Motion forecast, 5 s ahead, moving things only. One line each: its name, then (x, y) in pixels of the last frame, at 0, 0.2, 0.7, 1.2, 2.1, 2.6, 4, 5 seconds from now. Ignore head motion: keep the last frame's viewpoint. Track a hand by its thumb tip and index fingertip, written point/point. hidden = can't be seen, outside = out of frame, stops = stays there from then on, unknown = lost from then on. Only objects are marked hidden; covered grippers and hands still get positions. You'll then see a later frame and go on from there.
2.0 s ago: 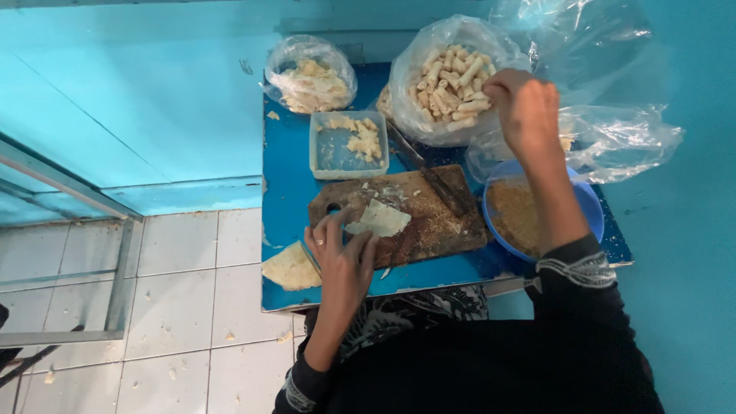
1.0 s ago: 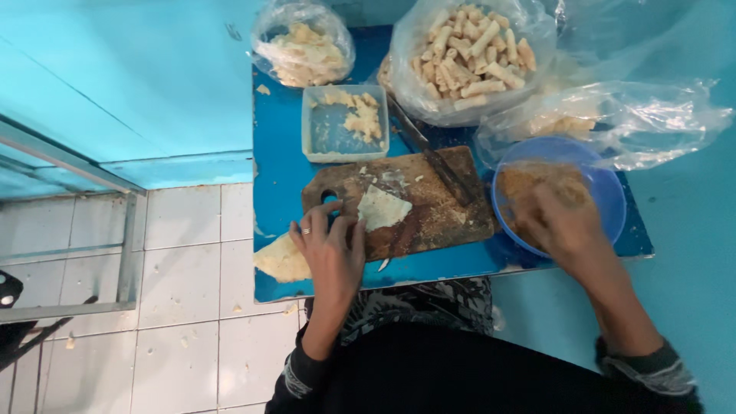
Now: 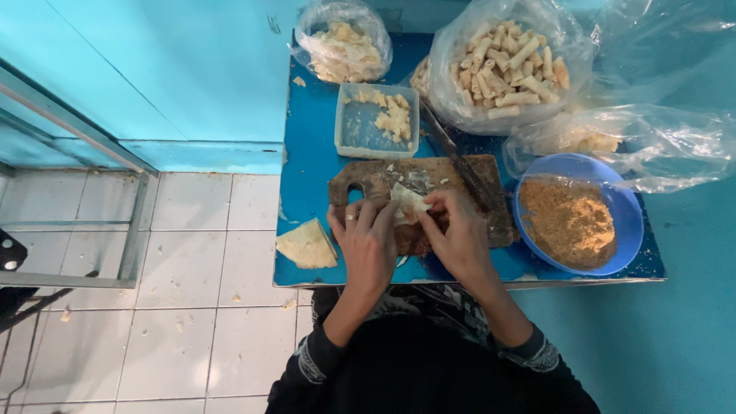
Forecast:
left hand: (387, 221)/(393, 201) (393, 214)/(393, 198) (392, 221)/(391, 213) (381, 220)/(384, 213) (387, 224)/(389, 207) (389, 222)/(390, 207) (387, 205)/(387, 198) (370, 221)/(381, 197)
right hand: (421, 212)/(430, 199) (429, 209)/(430, 193) (414, 217)/(407, 205) (409, 233)/(408, 213) (413, 233)/(412, 213) (410, 220)/(413, 208) (408, 208)/(409, 199) (402, 194)/(407, 189)

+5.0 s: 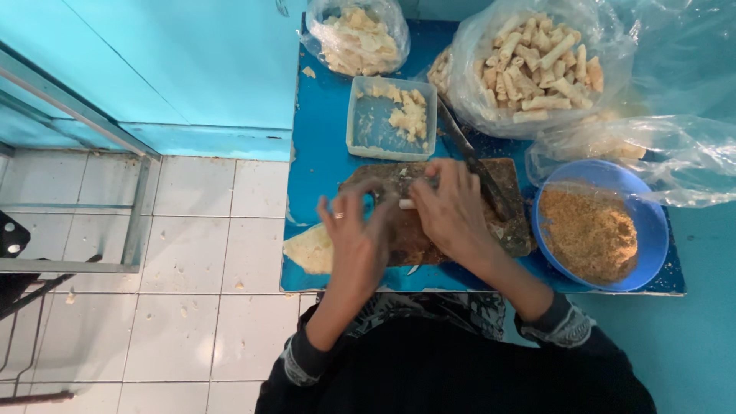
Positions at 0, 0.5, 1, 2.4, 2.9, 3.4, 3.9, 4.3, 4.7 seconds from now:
thin triangular pastry wrapper: (407, 204) (408, 201) (571, 77) hidden hidden hidden hidden hidden hidden
stack of pale yellow pastry wrappers: (308, 248) (325, 248) (328, 250) (410, 216) (403, 225) (368, 226) (364, 234) (392, 253) (394, 255)
thin triangular pastry wrapper: hidden hidden hidden hidden hidden (457, 183) (411, 210) stops
left hand: (380, 223)/(392, 199) (324, 242)/(309, 220) (328, 241)/(328, 206) (401, 222)/(403, 202) (404, 227)/(399, 207) (358, 219)/(362, 207) (340, 230)/(359, 219) (387, 248)/(386, 231) (395, 248)/(393, 227)
right hand: (413, 195)/(419, 190) (419, 209)/(418, 203) (561, 87)/(585, 59) (420, 219)/(437, 166) (425, 218)/(421, 206) (472, 184)/(467, 178) (438, 222)/(438, 204) (407, 243)/(407, 231) (421, 243)/(418, 234)

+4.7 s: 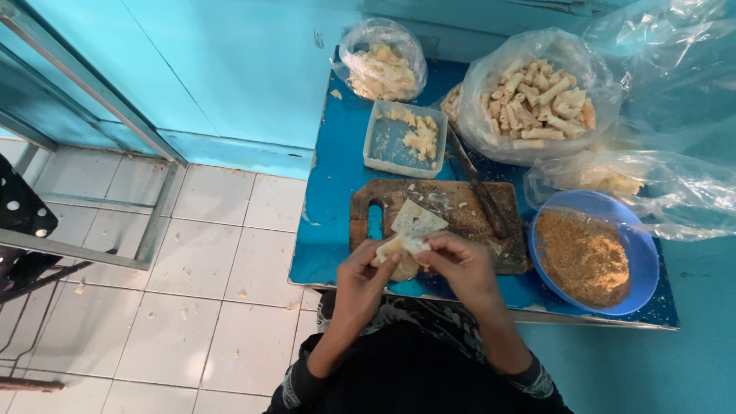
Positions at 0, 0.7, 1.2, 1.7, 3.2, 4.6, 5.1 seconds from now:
stack of pale yellow pastry wrappers: (397, 256) (327, 245) (317, 244) stops
thin triangular pastry wrapper: (416, 245) (404, 237) (415, 240) (426, 238) (426, 240) (408, 242) (408, 242)
left hand: (398, 257)/(398, 238) (326, 244)/(308, 217) (394, 251)/(378, 220) (427, 268)/(417, 240) (425, 269)/(417, 241) (382, 258)/(370, 242) (389, 251)/(386, 245)
right hand: (423, 257)/(421, 249) (409, 259)/(407, 237) (427, 187)/(427, 160) (433, 171)/(438, 166) (440, 229)/(414, 215) (548, 272)/(543, 239) (423, 249)/(429, 237)

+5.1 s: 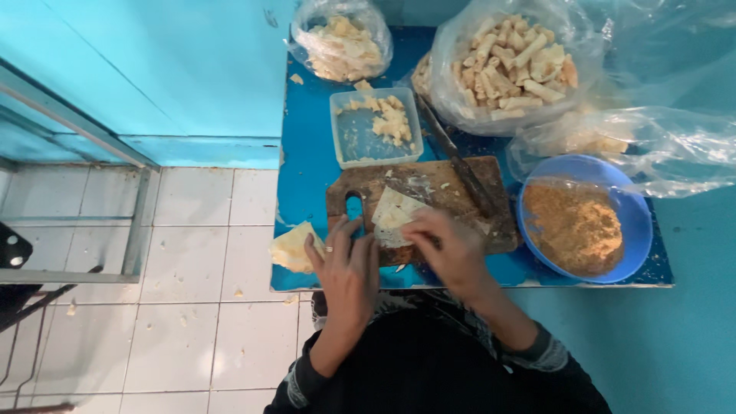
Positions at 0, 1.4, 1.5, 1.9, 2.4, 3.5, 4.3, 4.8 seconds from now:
thin triangular pastry wrapper: (392, 231) (400, 227) (400, 229) (397, 225) (397, 224) (399, 216) stops
left hand: (374, 241)/(370, 236) (379, 247)/(382, 232) (384, 240)/(383, 229) (392, 233)/(383, 227) (387, 231)/(384, 229) (389, 224)/(388, 219) (388, 219)/(380, 207) (389, 219)/(383, 204)
right hand: (409, 236)/(413, 224) (411, 242)/(406, 229) (407, 252)/(407, 232) (404, 231)/(411, 224) (402, 226)/(405, 218) (407, 224)/(408, 216) (403, 208)/(412, 201) (404, 213)/(405, 200)

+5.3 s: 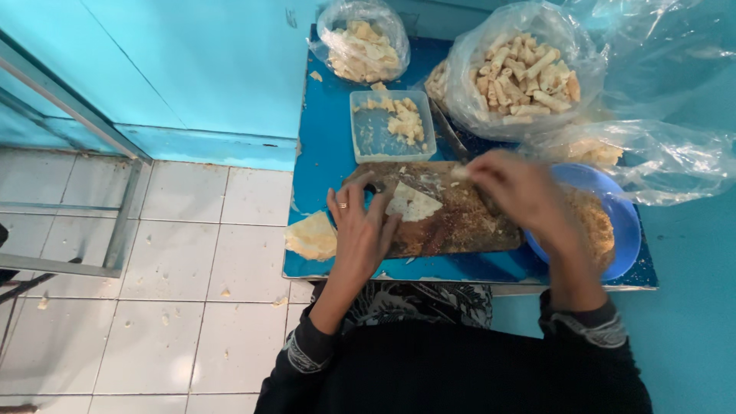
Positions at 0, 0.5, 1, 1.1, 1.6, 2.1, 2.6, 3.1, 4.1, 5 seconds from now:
small torn piece of pastry wrapper: hidden hidden hidden hidden hidden hidden (380, 21) (387, 13) outside (415, 191)
left hand: (395, 216)/(389, 196) (381, 219)/(370, 206) (383, 222)/(374, 209) (384, 222)/(375, 211) (387, 224)/(376, 216) (388, 223)/(376, 219) (388, 224)/(376, 219) (339, 164)/(331, 156) (379, 23)/outside (425, 194)/(432, 170)
right hand: (475, 181)/(472, 175) (528, 80)/(524, 48) (367, 28)/(362, 18) (369, 33)/(365, 24) (375, 19)/(370, 8) (363, 36)/(375, 47) outside (362, 7)/outside outside (412, 203)/(412, 186)

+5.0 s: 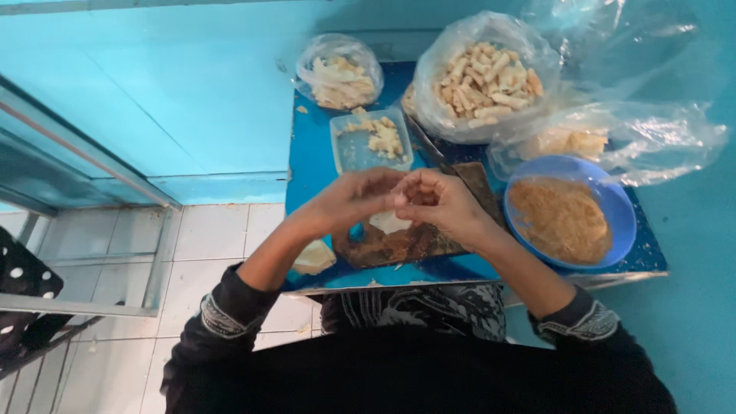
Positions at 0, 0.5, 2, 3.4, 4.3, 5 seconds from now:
thin triangular pastry wrapper: (391, 222) hidden (402, 209) stops
small torn piece of pastry wrapper: (399, 200) (391, 217) (397, 215) (393, 218) (398, 217) (403, 218)
left hand: (402, 200)/(411, 178) (385, 218)/(387, 194) (385, 240)/(396, 215) (368, 239)/(381, 219) (380, 219)/(375, 213) (382, 218)/(383, 195)
right hand: (400, 212)/(398, 196) (406, 216)/(406, 199) (393, 175)/(398, 165) (528, 220)/(519, 202) (465, 208)/(478, 184) (420, 211)/(422, 204)

